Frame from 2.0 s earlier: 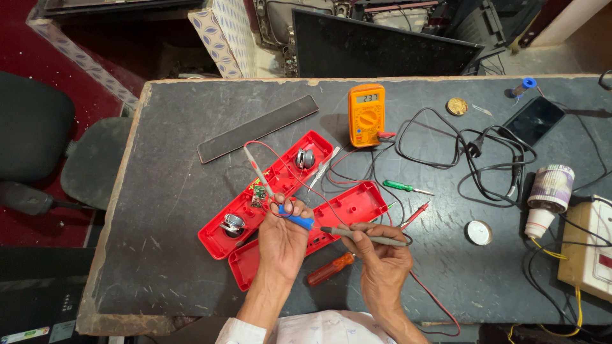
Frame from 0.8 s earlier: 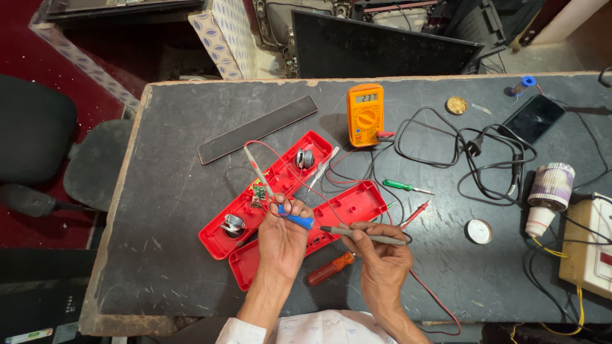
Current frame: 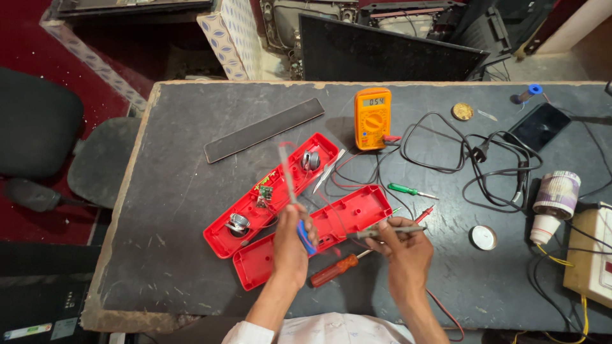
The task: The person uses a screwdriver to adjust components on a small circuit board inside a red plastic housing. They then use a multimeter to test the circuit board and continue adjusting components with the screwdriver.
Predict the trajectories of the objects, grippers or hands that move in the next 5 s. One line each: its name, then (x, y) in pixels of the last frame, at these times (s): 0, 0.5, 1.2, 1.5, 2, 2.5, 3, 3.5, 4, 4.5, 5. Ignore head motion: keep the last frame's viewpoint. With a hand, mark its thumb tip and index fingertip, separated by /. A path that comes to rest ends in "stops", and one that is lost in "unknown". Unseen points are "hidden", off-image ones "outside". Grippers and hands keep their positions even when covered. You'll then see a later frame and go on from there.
blue cylindrical battery: (306, 238) (330, 260) (249, 241) (209, 232) (221, 237) (196, 229) (190, 233) (179, 237) (178, 225) stops
grey probe with red lead: (288, 176) (354, 207) stops
grey probe with black lead: (384, 231) (393, 239) (380, 259) (366, 268) stops
small green circuit board: (264, 195) (264, 195) (264, 195) (264, 195) (264, 195) (264, 195) (257, 192) (269, 205) (274, 208) stops
left hand: (293, 208)/(304, 213) (354, 256)/(342, 244) (288, 251)/(292, 230) (280, 241)/(276, 216) (292, 260)/(294, 236) (249, 203)/(246, 187) (245, 190)/(245, 188) (254, 201)/(258, 203) (259, 207)/(260, 201) (261, 209)/(267, 195) (272, 218)/(274, 196)
right hand: (385, 224)/(386, 221) (392, 235)/(395, 244) (326, 247)/(332, 245) (287, 261)/(293, 254) (320, 240)/(322, 225) (309, 224)/(311, 210) (294, 227)/(296, 219) (276, 220)/(278, 212) (279, 218)/(280, 214) (273, 220)/(276, 214) (274, 213)/(275, 210)

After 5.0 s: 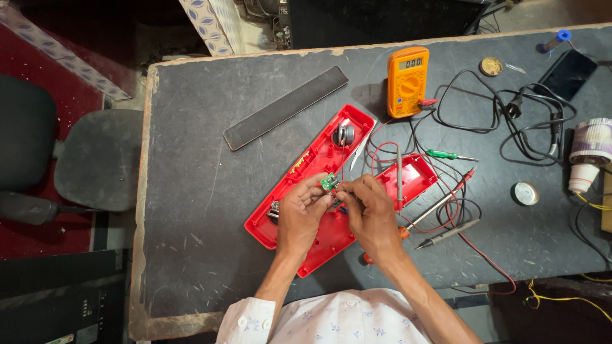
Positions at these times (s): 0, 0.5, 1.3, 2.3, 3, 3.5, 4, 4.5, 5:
left hand: (331, 197)/(328, 174) (331, 198)/(328, 180) stops

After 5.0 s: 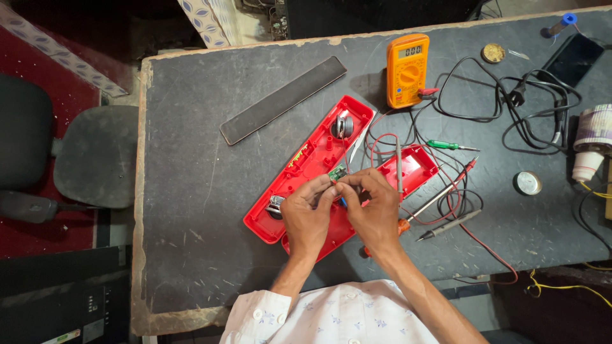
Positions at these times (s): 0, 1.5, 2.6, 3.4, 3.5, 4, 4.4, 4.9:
small green circuit board: (338, 173) (339, 183) (339, 185) (339, 184) (339, 184) (334, 181) (329, 176) (329, 179)
left hand: (333, 188)/(328, 177) (332, 187)/(333, 170) (332, 188)/(334, 171) (328, 182)/(333, 170) (330, 183)/(333, 171) (329, 185)/(328, 171) (325, 184)/(317, 164) (324, 186)/(321, 168)
right hand: (342, 184)/(342, 181) (350, 173)/(342, 164) (350, 170)/(345, 165) (349, 170)/(344, 163) (348, 170)/(344, 163) (355, 166)/(350, 159) (344, 184)/(345, 168) (348, 182)/(349, 163)

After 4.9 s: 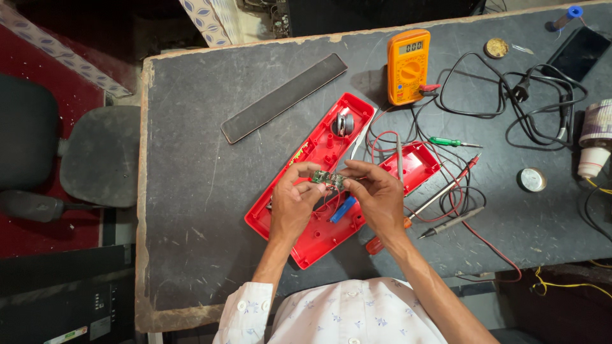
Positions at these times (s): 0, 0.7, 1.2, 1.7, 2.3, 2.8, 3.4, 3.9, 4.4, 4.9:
left hand: (323, 186)/(319, 168) (317, 181)/(315, 172) (321, 187)/(317, 178) (325, 187)/(321, 171) (315, 181)/(316, 174) (317, 181)/(318, 175) (321, 180)/(329, 175) (319, 178)/(328, 179) (326, 185)/(329, 181) (315, 175)/(329, 180)
right hand: (347, 181)/(347, 162) (346, 181)/(349, 156) (343, 182)/(348, 156) (343, 183)/(344, 159) (340, 184)/(340, 164) (342, 182)/(338, 175) stops

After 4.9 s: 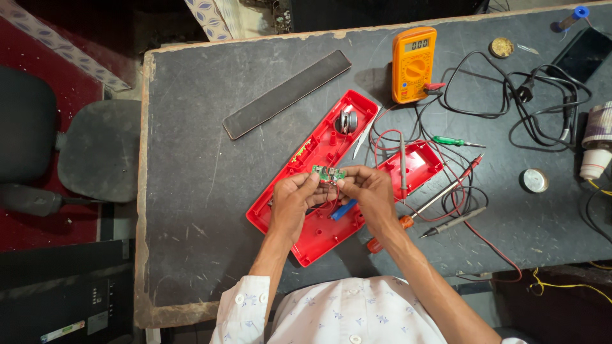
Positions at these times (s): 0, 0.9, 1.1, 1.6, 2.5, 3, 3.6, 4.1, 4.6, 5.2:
left hand: (315, 173)/(329, 178) (310, 173)/(326, 179) (310, 174)/(325, 180) (309, 176)/(323, 180) (316, 180)/(330, 180) (317, 178)/(329, 182) (319, 179)/(330, 174) (320, 175)/(322, 161) (325, 176)/(326, 160) (323, 184)/(325, 160)
right hand: (340, 181)/(337, 176) (341, 181)/(335, 172) (341, 180)/(335, 173) (340, 183)/(333, 172) (339, 178)/(335, 171) (338, 179)/(334, 175) (340, 176)/(338, 170) (344, 173)/(340, 166) (348, 174)/(344, 166) (347, 167)/(348, 155)

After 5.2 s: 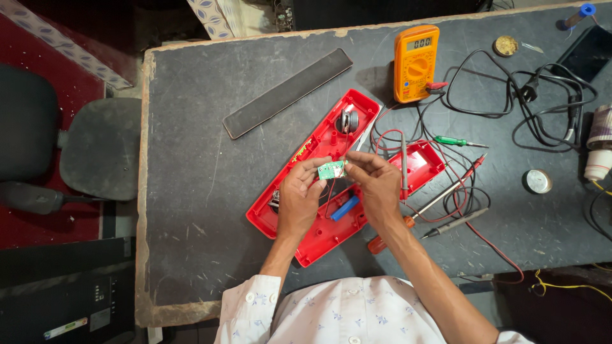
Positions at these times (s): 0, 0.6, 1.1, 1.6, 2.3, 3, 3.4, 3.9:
blue cylindrical battery: (344, 207) (344, 207) (344, 207) (344, 207) (344, 207) (366, 202) (355, 222) (355, 222)
small green circuit board: (332, 170) (332, 170) (332, 172) (317, 159) (317, 159) (317, 159) (317, 159) (314, 163)
left hand: (325, 183)/(327, 159) (324, 183)/(326, 159) (326, 186)/(327, 162) (363, 209)/(367, 191) (469, 283)/(477, 266) (368, 218)/(367, 210) (313, 184)/(312, 166) (315, 171)/(311, 166)
right hand: (349, 166)/(350, 154) (350, 166)/(356, 151) (343, 166)/(353, 148) (326, 186)/(324, 176) (396, 238)/(399, 231) (419, 219)/(417, 211) (402, 203)/(403, 188) (343, 190)/(335, 162)

